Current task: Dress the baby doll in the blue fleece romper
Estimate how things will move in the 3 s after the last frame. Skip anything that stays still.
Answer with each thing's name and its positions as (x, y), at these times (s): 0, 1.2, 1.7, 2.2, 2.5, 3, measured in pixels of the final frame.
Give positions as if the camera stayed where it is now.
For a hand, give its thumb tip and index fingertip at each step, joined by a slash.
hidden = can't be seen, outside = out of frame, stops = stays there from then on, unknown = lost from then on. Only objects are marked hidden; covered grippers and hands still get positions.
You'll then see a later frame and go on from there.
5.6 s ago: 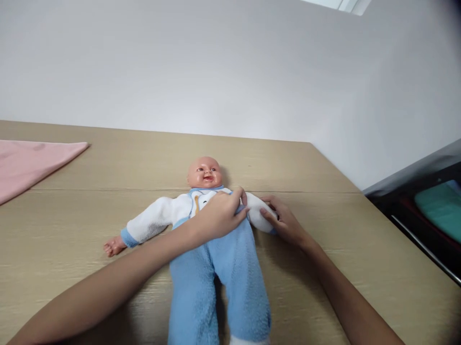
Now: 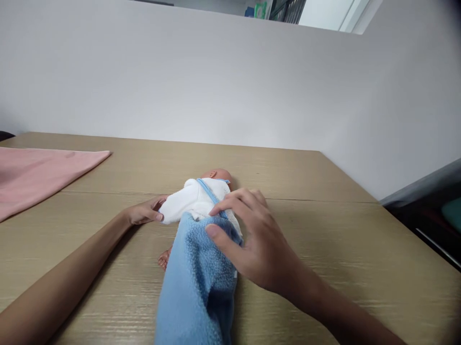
baby doll in blue fleece romper: (200, 240) (191, 239) (192, 238) (194, 240) (194, 237) (193, 233)
right hand: (209, 228)/(214, 220) (229, 257)/(231, 241) (221, 241)/(224, 234) (225, 234)/(227, 237) (225, 220)/(222, 224) (207, 222)/(213, 224)

